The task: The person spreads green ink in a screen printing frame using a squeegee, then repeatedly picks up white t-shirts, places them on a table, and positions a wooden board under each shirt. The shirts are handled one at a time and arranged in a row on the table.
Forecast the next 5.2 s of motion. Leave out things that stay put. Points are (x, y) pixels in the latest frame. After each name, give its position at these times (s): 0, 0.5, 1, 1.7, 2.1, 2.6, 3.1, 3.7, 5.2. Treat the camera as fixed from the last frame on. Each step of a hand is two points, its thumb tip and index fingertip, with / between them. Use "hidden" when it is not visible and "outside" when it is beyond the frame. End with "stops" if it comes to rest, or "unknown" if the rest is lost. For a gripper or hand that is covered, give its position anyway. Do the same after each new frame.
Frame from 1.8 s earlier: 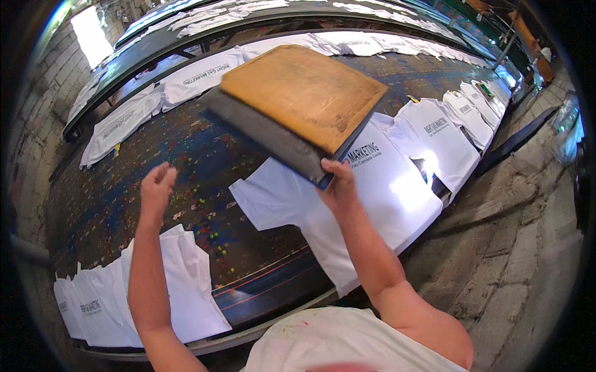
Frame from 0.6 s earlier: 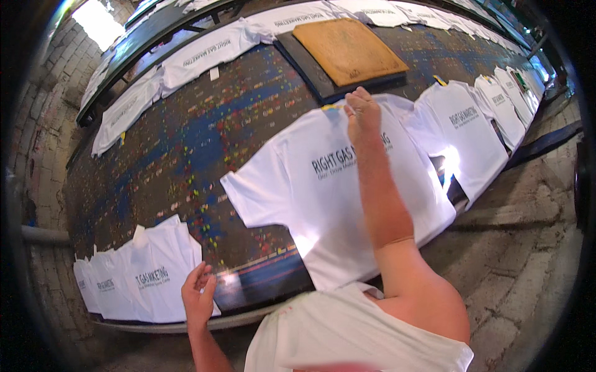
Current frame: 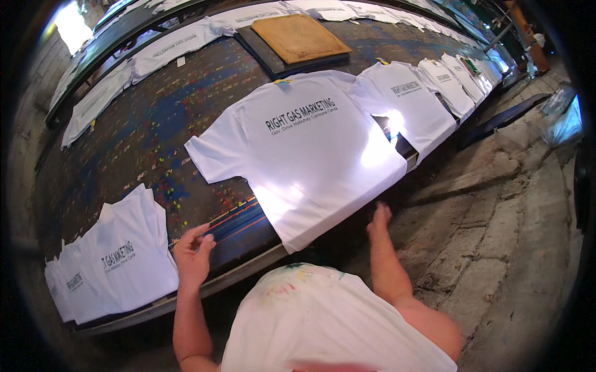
white printed t-shirt: (312, 156) (312, 156) (339, 144) (332, 145) (333, 148) (334, 143) (310, 148) (312, 143) outside
left hand: (210, 238)/(208, 227) (315, 229)/(313, 217) (362, 200)/(363, 184) (400, 223)/(402, 213) (365, 229)/(368, 223) (336, 197)/(330, 184) (216, 133)/(211, 132) (214, 118)/(212, 121) unknown
right hand: (378, 201)/(381, 198) (345, 223)/(346, 221) (387, 221)/(381, 197) (358, 180)/(353, 176) (376, 192)/(368, 188) (412, 178)/(411, 177) (344, 84)/(342, 79) (340, 75)/(342, 72) unknown

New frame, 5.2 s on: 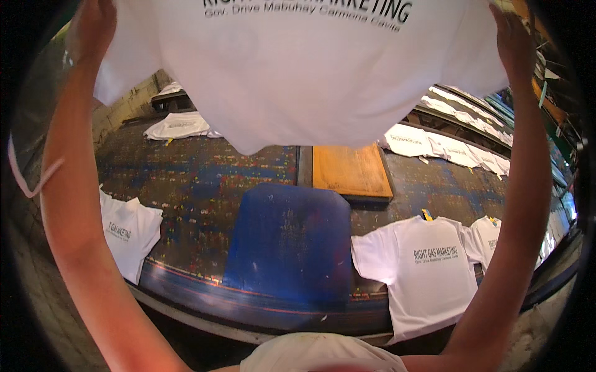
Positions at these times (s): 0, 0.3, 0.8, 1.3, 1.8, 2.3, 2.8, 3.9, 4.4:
white printed t-shirt: (298, 60) (293, 155) (284, 294) (285, 261) (286, 260) (280, 234) (244, 234) (187, 255) (190, 255)
right hand: (491, 13)/(495, 7) (519, 134)/(519, 128) (449, 275)/(455, 273) (371, 229)/(375, 221) (361, 295)/(363, 290) (396, 221)/(395, 211) (418, 141)/(416, 122) (247, 309)/(249, 308) (253, 322)/(255, 320)

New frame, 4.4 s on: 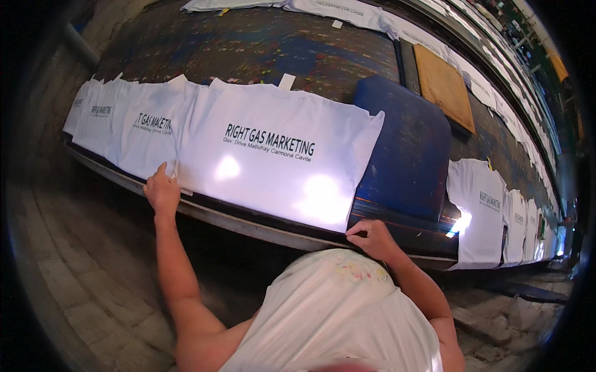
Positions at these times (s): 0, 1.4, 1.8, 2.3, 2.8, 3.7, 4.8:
blue board: (402, 151) (475, 114) (470, 75) (445, 90) stops
left hand: (170, 180)/(163, 163) (373, 191)/(375, 153) (393, 200)/(394, 168) (389, 198)/(393, 170) (390, 190)/(391, 165) (467, 253)/(476, 244) (469, 259)/(476, 254)
right hand: (352, 234)/(352, 231) (492, 161)/(494, 152) (473, 106)/(476, 103) (462, 152)/(465, 143) (485, 266)/(489, 267) (448, 265)/(444, 259) (437, 259)/(434, 256)

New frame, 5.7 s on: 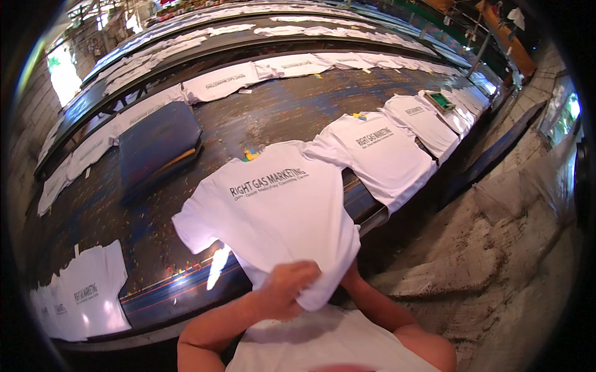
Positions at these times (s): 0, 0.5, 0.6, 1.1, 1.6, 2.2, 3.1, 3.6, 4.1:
white printed t-shirt: (284, 219) (282, 215) (283, 213) (277, 211) (275, 208) (280, 149) (211, 89) (197, 27) (232, 89)
left hand: (318, 298)/(319, 280) (310, 297)/(318, 275) (306, 288)/(310, 266) (196, 203)/(194, 198) (193, 188)/(191, 187) (79, 104)/(77, 105) unknown
right hand: (318, 254)/(330, 231) (372, 265)/(370, 263) (373, 246)/(373, 245) (312, 155)/(313, 151) (306, 139)/(307, 138) (360, 52)/(360, 52) outside outside outside

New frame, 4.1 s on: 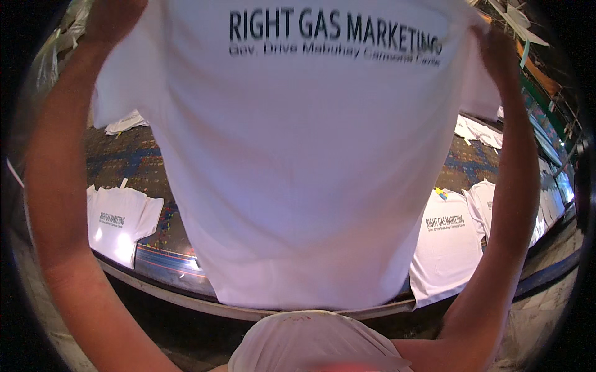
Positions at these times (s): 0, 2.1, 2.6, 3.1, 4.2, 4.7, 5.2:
white printed t-shirt: (312, 130) (299, 141) (275, 301) (284, 270) (289, 243) (263, 196) (217, 230)
left hand: outside (116, 6)/(109, 4) (58, 244)/(49, 229) (148, 254)/(145, 252) (201, 269)/(202, 270) (113, 182)/(109, 163) (100, 181)/(100, 178)
right hand: (468, 28)/(477, 26) (488, 54)/(494, 43) (518, 220)/(518, 217) (444, 254)/(440, 244) (375, 264)/(377, 265) (426, 149)/(425, 130) (364, 129)/(368, 127)

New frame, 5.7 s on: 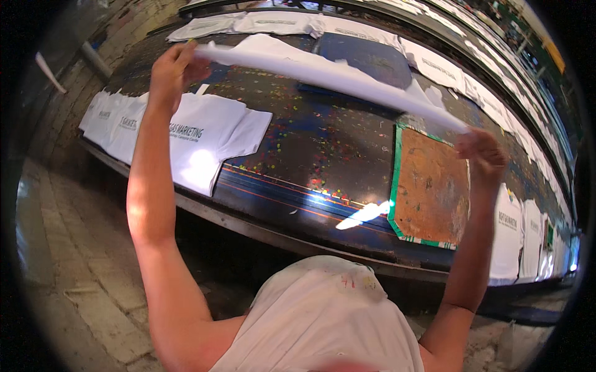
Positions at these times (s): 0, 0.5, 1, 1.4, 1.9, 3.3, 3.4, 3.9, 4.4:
white printed t-shirt: (321, 74) (300, 155) (297, 166) (297, 166) (297, 166) (300, 167) (300, 167) (297, 167) (291, 168)
wooden board with green taped edges: (430, 188) (430, 188) (430, 188) (424, 187) (430, 186) (373, 70) stops
left hand: (191, 45)/(199, 53) (199, 161)/(198, 162) (214, 174)/(209, 164) (369, 248)/(364, 220) (388, 229)/(377, 215) (386, 210)/(389, 202) (384, 213)/(389, 205) (343, 237)/(346, 226) (341, 239)/(341, 235)
right hand: (467, 136)/(466, 130) (373, 223)/(374, 224) (381, 239)/(384, 233) (458, 240)/(465, 233) (470, 222)/(468, 214) (389, 153)/(393, 152) (391, 157)/(395, 155) (396, 159)/(398, 153) (435, 210)/(436, 200)

